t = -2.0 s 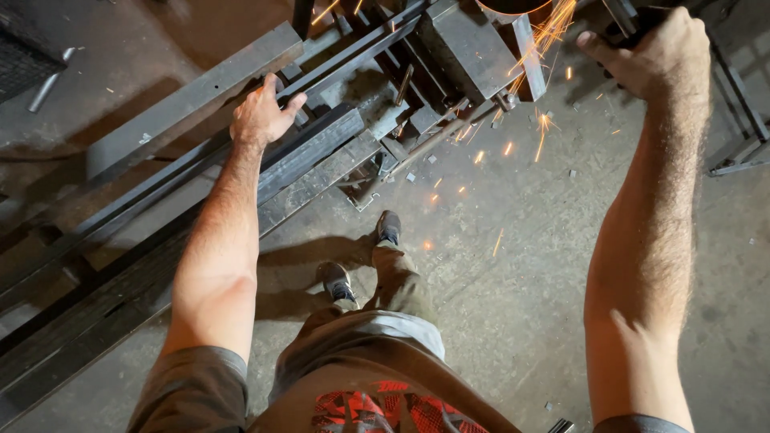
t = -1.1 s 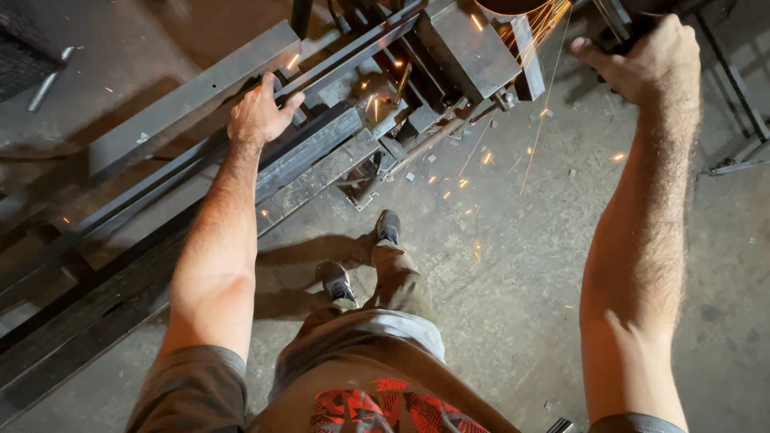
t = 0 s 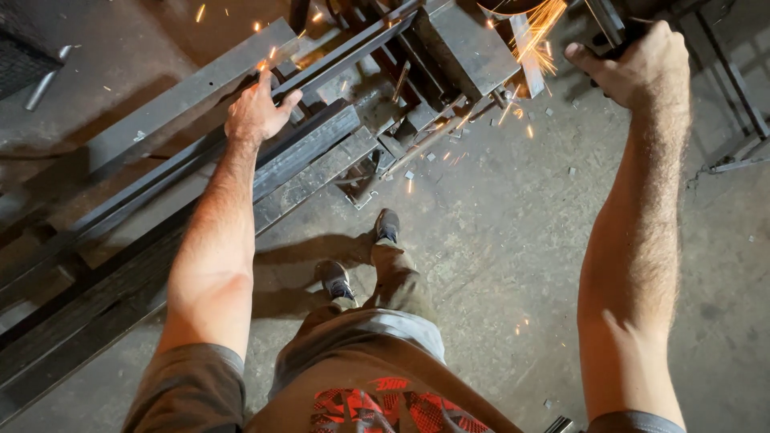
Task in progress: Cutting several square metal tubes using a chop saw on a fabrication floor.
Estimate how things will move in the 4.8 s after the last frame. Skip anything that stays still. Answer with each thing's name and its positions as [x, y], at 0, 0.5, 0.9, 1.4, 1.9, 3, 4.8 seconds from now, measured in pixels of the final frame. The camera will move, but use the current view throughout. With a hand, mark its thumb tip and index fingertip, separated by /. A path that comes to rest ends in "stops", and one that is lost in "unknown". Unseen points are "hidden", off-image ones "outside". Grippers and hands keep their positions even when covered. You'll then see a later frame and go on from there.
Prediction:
long square steel tube: [213, 146] [213, 147] [213, 146] [215, 146] [216, 147] [213, 154] [196, 150]
chop saw arm with black handle: [605, 19] [599, 20] [599, 20] [597, 23] [595, 26] [587, 31] hidden
left hand: [301, 96]/[268, 72] [300, 95]/[269, 72] [301, 95]/[270, 73] [302, 96]/[270, 74] [303, 97]/[271, 75] [306, 100]/[273, 74] [284, 130]/[242, 93]
right hand: [574, 59]/[618, 28] [570, 65]/[610, 38] [568, 64]/[605, 46] [565, 68]/[607, 55] [565, 71]/[606, 58] [560, 92]/[625, 44] outside

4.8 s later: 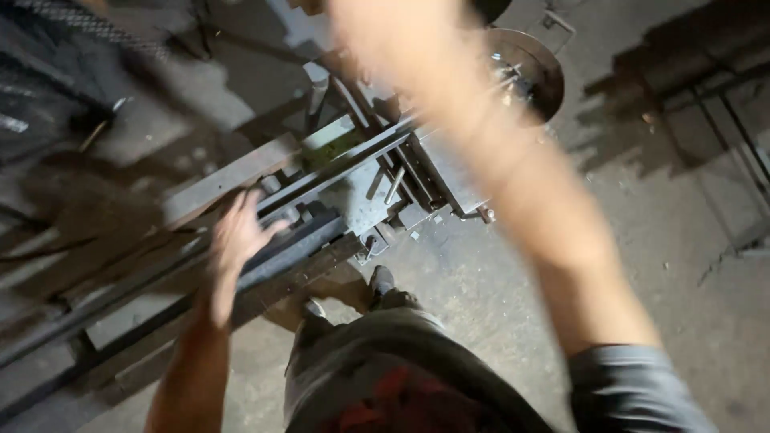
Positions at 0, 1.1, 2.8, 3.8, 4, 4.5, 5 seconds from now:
long square steel tube: [205, 247] [228, 241] outside outside outside outside outside
left hand: [285, 227]/[251, 193] [146, 309]/[139, 285] [320, 388]/[304, 386] [317, 358]/[305, 343] [321, 353]/[311, 336] [289, 366]/[284, 365] outside
right hand: [303, 137]/[280, 38] [267, 218]/[270, 187] unknown

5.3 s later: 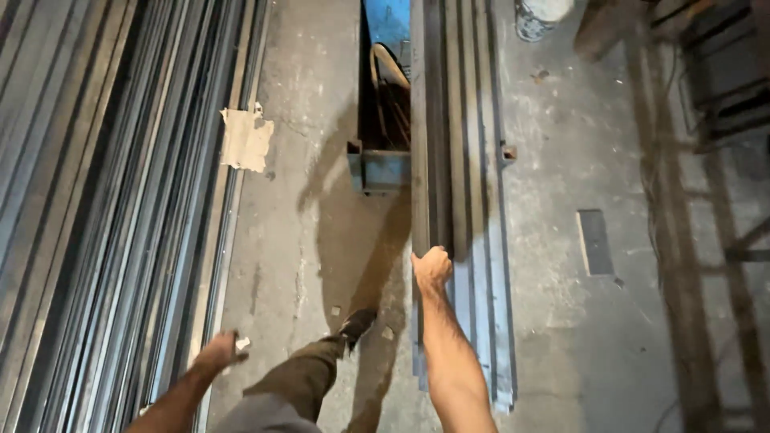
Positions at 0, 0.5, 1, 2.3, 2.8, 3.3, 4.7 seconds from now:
long square steel tube: [428, 114] [413, 89] [434, 132] hidden hidden hidden hidden
long square steel tube: hidden hidden hidden [676, 140] [681, 144] [721, 150] [747, 278]
left hand: [250, 355]/[240, 335] [271, 320]/[262, 308] [303, 311]/[296, 297] [638, 114]/[686, 98] [656, 92]/[682, 92] [701, 98]/[705, 100] [713, 202]/[715, 195]
right hand: [411, 253]/[438, 255] [403, 211]/[427, 208] [417, 267]/[432, 253] [676, 227]/[723, 219] [697, 229]/[718, 229] [743, 219]/outside [755, 345]/outside

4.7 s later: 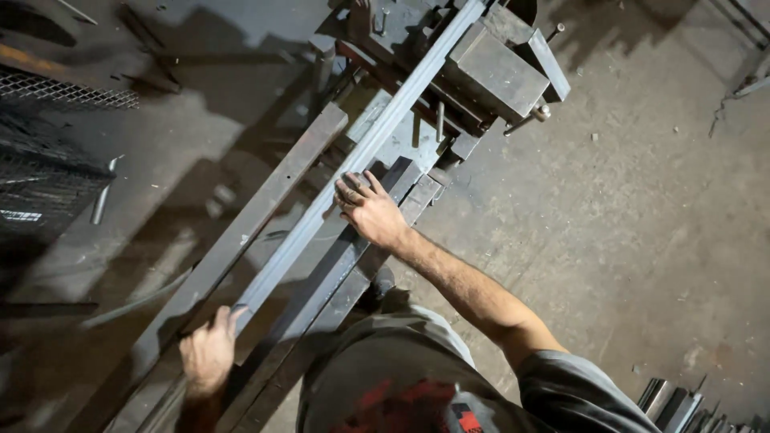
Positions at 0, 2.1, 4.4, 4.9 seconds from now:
long square steel tube: [289, 249] [264, 243] [246, 225] [246, 225]
left hand: [238, 313]/[226, 312] [321, 201]/[290, 173] [315, 175]/[287, 146] [312, 175]/[288, 147]

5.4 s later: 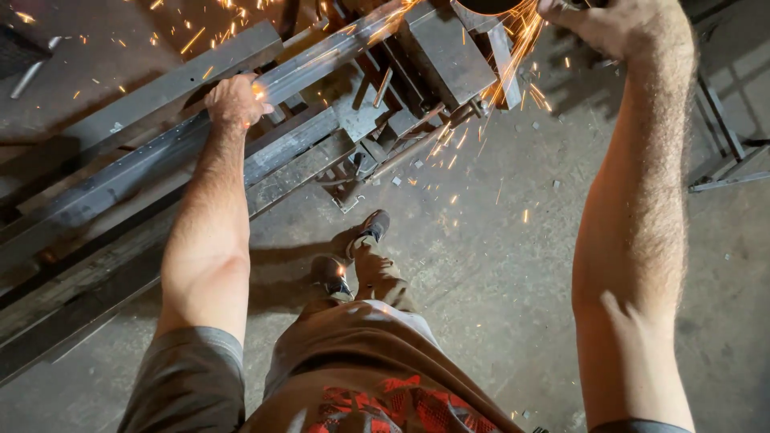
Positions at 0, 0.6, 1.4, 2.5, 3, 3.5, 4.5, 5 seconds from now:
long square steel tube: [183, 138] [183, 139] [186, 144] [186, 157] [187, 153] stops
chop saw arm with black handle: hidden outside outside outside outside [559, 4] [550, 15] [551, 16]
left hand: [273, 112]/[256, 81] [272, 111]/[255, 78] [273, 115]/[257, 85] [276, 127]/[254, 100] [276, 124]/[254, 98] [276, 122]/[258, 94] stops
right hand: [543, 19]/outside [539, 34]/outside [542, 58]/[580, 33] [578, 2]/outside [550, 41]/[608, 35] [537, 59]/[591, 41] [531, 78]/[593, 67] [525, 80]/[574, 64]

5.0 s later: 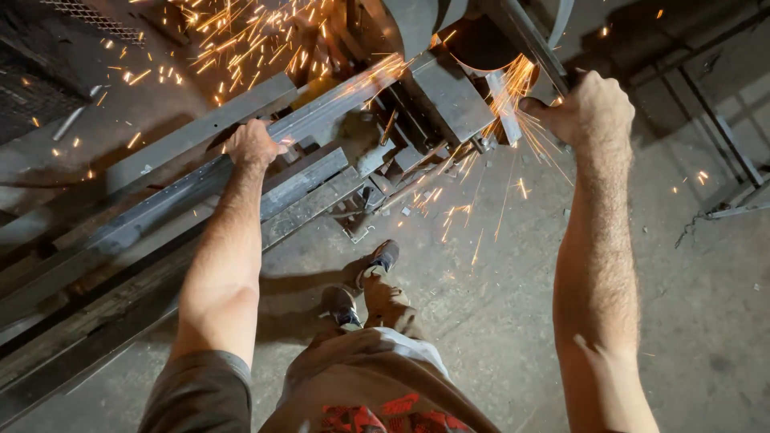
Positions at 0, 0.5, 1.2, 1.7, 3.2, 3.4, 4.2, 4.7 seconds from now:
left hand: [289, 150]/[272, 127] [287, 152]/[268, 127] [286, 152]/[267, 126] [286, 152]/[267, 122] [280, 150]/[253, 134] [280, 147]/[256, 135] [280, 144]/[260, 140] [279, 141]/[263, 137]
right hand: [517, 110]/[564, 94] [515, 114]/[562, 94] [517, 119]/[559, 95] [515, 122]/[553, 96] [527, 94]/[564, 100] [541, 91]/[573, 96] [552, 93]/[578, 90] [560, 86]/[581, 83]

